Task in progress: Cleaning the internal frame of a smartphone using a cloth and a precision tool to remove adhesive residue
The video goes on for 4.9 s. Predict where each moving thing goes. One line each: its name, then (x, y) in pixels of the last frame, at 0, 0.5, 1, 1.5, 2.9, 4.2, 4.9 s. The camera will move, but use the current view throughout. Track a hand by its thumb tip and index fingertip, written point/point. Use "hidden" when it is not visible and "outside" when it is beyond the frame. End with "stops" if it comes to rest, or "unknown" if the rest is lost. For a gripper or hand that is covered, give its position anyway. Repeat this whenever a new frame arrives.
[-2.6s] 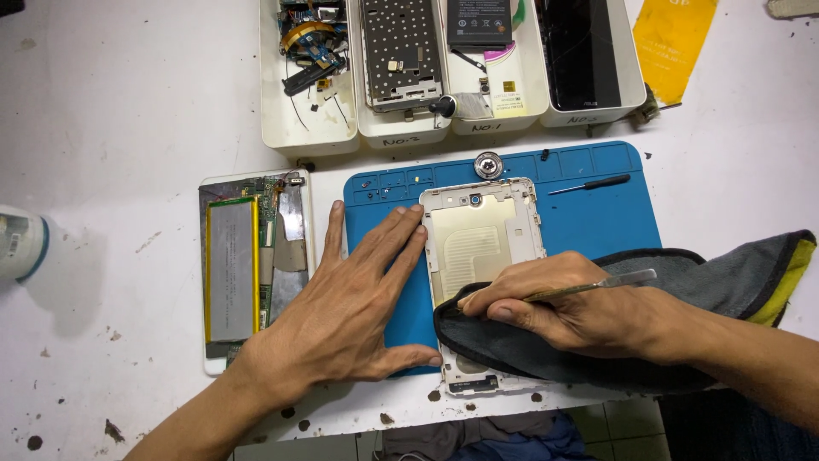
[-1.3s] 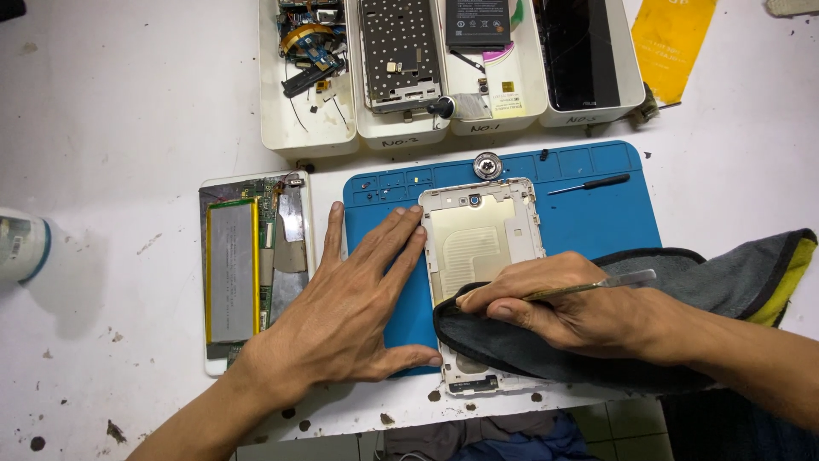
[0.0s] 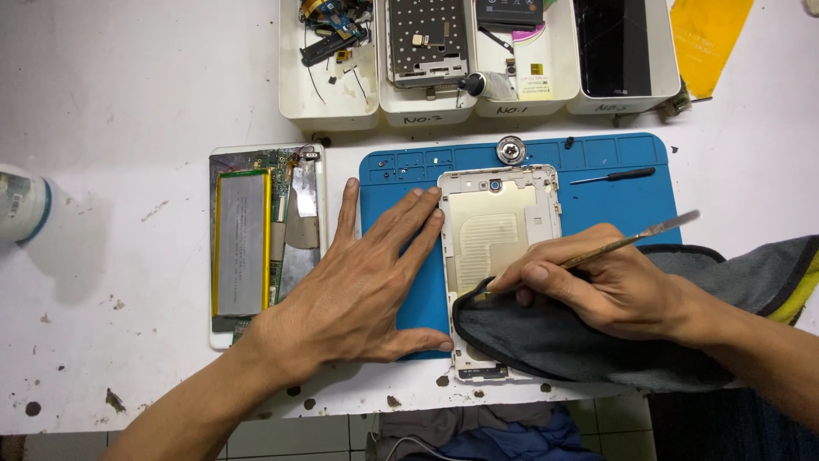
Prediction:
grey and yellow cloth: (665, 314) (661, 298) (660, 299) (662, 298) (673, 295) (684, 294) (681, 293)
thin metal scraping tool: (589, 256) (593, 306) (589, 294) (588, 289) (588, 305) (587, 310) (589, 319)
right hand: (523, 271)/(493, 288) (513, 317)/(484, 298) (509, 306)/(483, 295) (511, 300)/(483, 290) (510, 320)/(483, 301) (508, 318)/(483, 305) (507, 326)/(482, 310)

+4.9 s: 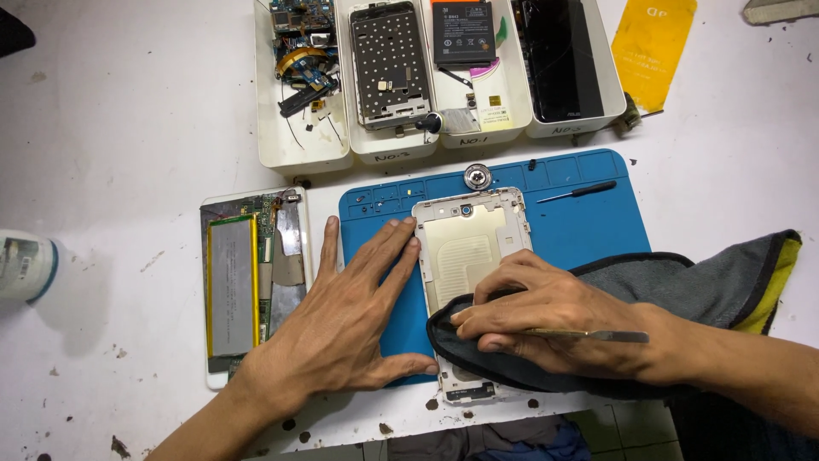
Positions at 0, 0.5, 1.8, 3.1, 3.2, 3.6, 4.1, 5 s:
thin metal scraping tool: (558, 333) (559, 326) (553, 289) (560, 335) (561, 337) (561, 336) (556, 328) (559, 336)
left hand: (436, 370)/(419, 241) (437, 371)/(418, 242) (439, 325)/(424, 321) (445, 396)/(436, 269) stops
right hand: (482, 345)/(459, 332) (483, 344)/(459, 327) (485, 318)/(462, 318) (489, 360)/(458, 345) (489, 364)/(461, 348) (489, 364)/(462, 348) (481, 353)/(462, 343) (485, 361)/(460, 345)

